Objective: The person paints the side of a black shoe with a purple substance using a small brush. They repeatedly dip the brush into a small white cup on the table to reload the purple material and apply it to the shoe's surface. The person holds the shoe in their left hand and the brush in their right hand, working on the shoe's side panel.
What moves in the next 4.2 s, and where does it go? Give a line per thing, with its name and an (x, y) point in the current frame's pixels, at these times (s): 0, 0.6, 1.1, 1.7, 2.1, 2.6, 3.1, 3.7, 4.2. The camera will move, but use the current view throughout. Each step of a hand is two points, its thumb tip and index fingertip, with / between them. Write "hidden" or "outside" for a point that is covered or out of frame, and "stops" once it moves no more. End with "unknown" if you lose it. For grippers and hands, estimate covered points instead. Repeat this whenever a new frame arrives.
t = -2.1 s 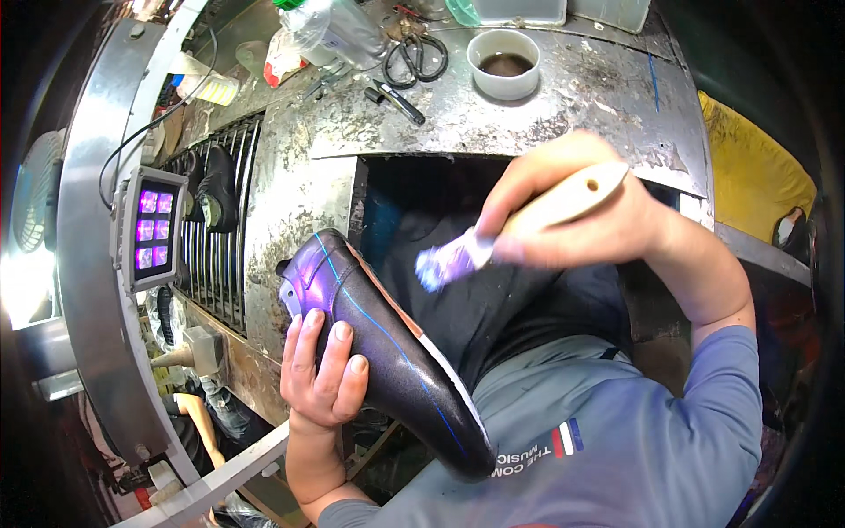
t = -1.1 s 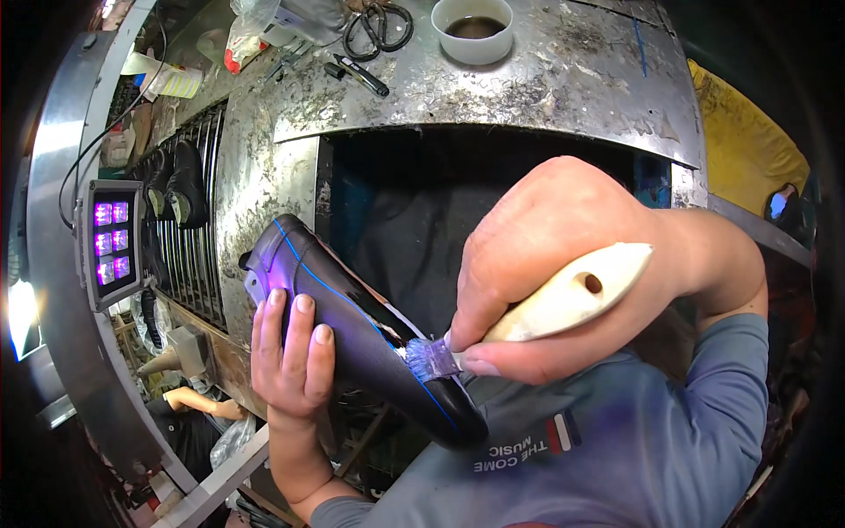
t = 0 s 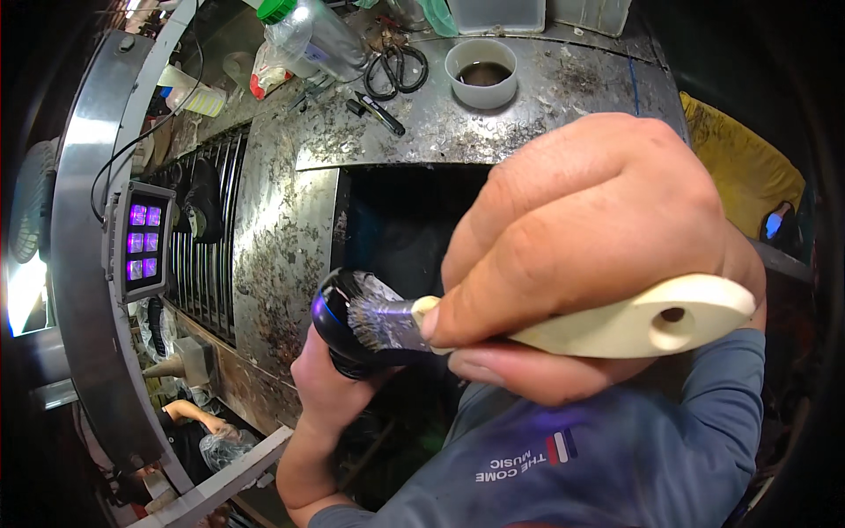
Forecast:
small paintbrush with cream handle: (554, 327) (496, 284) (487, 298) (506, 43) (497, 27) (507, 56) (460, 269) (487, 331) (512, 374)
black shoe with blue line: (357, 327) (400, 340) (414, 352) (420, 349) (412, 348) (410, 347) (411, 349) (396, 347) (370, 337)
left hand: (398, 360)/(348, 308) (421, 396)/(399, 336) (387, 360)/(417, 324) (366, 338)/(398, 321) (357, 337)/(391, 319) (357, 335)/(388, 315) (367, 340)/(395, 315) (358, 337)/(381, 319) (333, 335)/(365, 314)
right hand: (459, 366)/(444, 325) (433, 299)/(420, 289) (449, 318)/(443, 307) (485, 61)/(486, 49) (482, 37)/(483, 25) (489, 60)/(491, 49) (425, 295)/(412, 278) (462, 344)/(459, 329) (499, 365)/(502, 334)

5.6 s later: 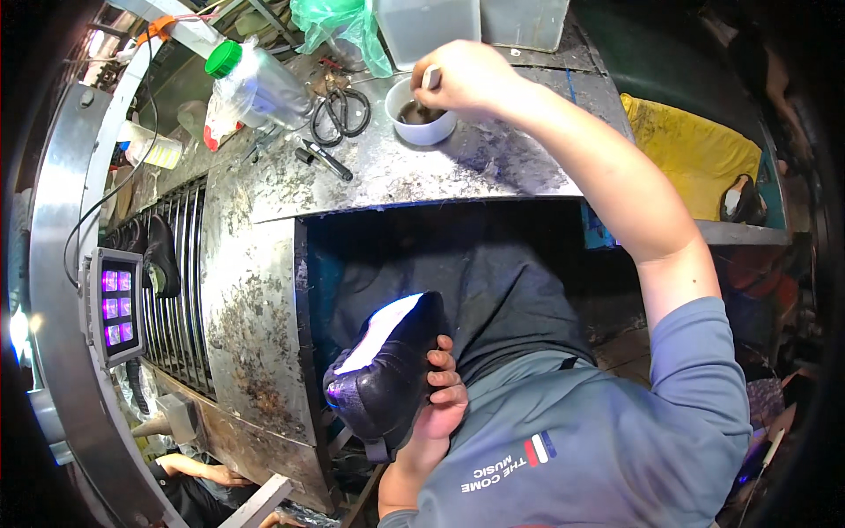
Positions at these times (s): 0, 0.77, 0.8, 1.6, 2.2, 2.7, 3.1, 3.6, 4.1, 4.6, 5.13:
small paintbrush with cream handle: (426, 88) (432, 327) (429, 340) (415, 378) (415, 363) (424, 348) (423, 318) (456, 263) (506, 226) (514, 224) (494, 181)
black shoe with blue line: (385, 370) (364, 400) (362, 403) (354, 434) (362, 430) (366, 419) (381, 406) (397, 381) (320, 384) (177, 311) (169, 251)
left hand: (410, 357)/(441, 336) (401, 360)/(414, 349) (400, 361)/(409, 353) (417, 357)/(435, 350) (425, 355)/(449, 356) (424, 359)/(444, 360) (425, 377)/(442, 365) (421, 382)/(443, 370) (285, 394)/(305, 367) (168, 312)/(159, 310) (168, 264)/(154, 270)
right hand: (422, 96)/(421, 85) (379, 350)/(364, 335) (381, 365)/(366, 351) (407, 394)/(393, 368) (407, 397)/(386, 392) (418, 383)/(397, 381) (421, 359)/(399, 356) (455, 297)/(435, 290) (502, 251)/(488, 233) (524, 246)/(505, 225) (483, 201)/(472, 182)

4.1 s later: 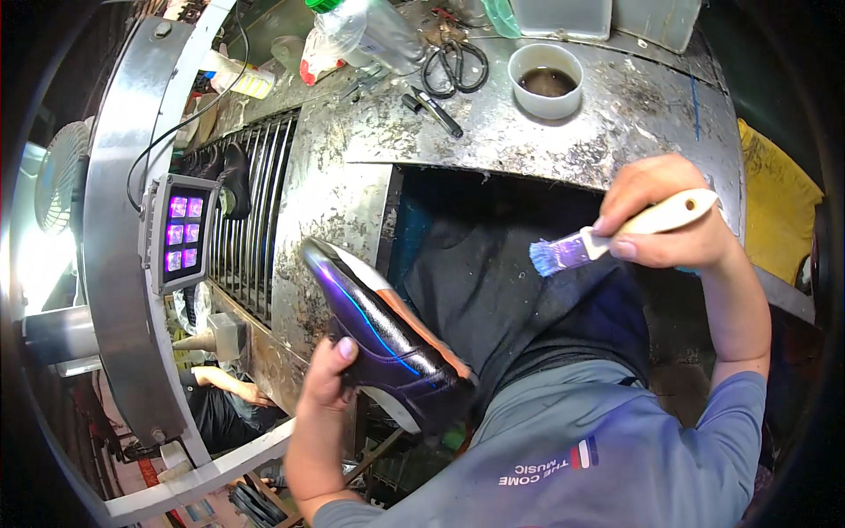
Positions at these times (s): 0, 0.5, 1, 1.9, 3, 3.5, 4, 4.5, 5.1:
small paintbrush with cream handle: (627, 231) (633, 231) (621, 178) (814, 265) (798, 223) hidden (525, 326) (574, 53) (562, 59)
black shoe with blue line: (389, 341) (250, 235) (249, 177) stops
black shoe with blue line: (807, 273) (807, 273) (807, 273) hidden (797, 237) hidden (487, 294) (473, 347) (439, 343)
left hand: (349, 342)/(375, 316) (240, 233)/(231, 230) (249, 186)/(233, 190) (315, 263)/(289, 265) (313, 301)/(288, 295) (496, 287)/(477, 247) (535, 322)/(483, 265) (453, 392)/(469, 337) (454, 401)/(440, 337)
right hand: (617, 256)/(608, 233) (637, 257)/(625, 229) (606, 196)/(599, 172) unknown

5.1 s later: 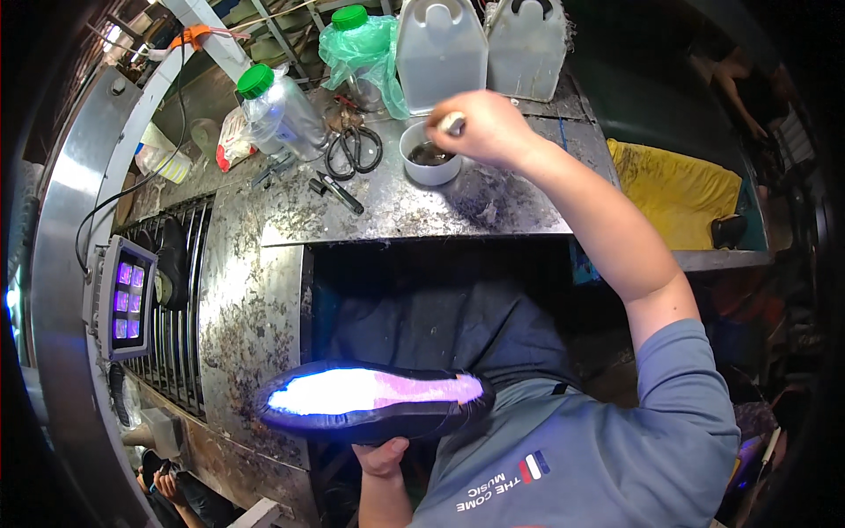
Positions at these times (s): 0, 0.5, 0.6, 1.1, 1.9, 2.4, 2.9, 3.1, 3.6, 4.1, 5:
small paintbrush with cream handle: (446, 131) (470, 148) (463, 187) (446, 319) (492, 349) (517, 364) (504, 375) (486, 368) (449, 354) (446, 363) (448, 138)
black shoe with blue line: (374, 403) (389, 425) (380, 425) (380, 413) (370, 406) (368, 407) (363, 394) (360, 390) (379, 399) (388, 404) (388, 411)
left hand: (404, 447)/(374, 393) (367, 418)/(350, 402) (361, 434)/(360, 419) (376, 435)/(386, 420) (336, 404)/(336, 386) (336, 404)/(313, 363) (385, 414)/(338, 364) (403, 426)/(363, 382) (416, 448)/(393, 397) (385, 427)/(398, 386) (354, 418)/(367, 385)
right hand: (433, 135)/(436, 125) (456, 159)/(448, 143) (453, 204)/(441, 187) (426, 351)/(413, 337) (460, 385)/(455, 377) (474, 392)/(470, 381) (452, 387)/(442, 373) (431, 377)/(419, 364) (412, 362)/(397, 352) (421, 374)/(411, 368) (441, 148)/(442, 138)

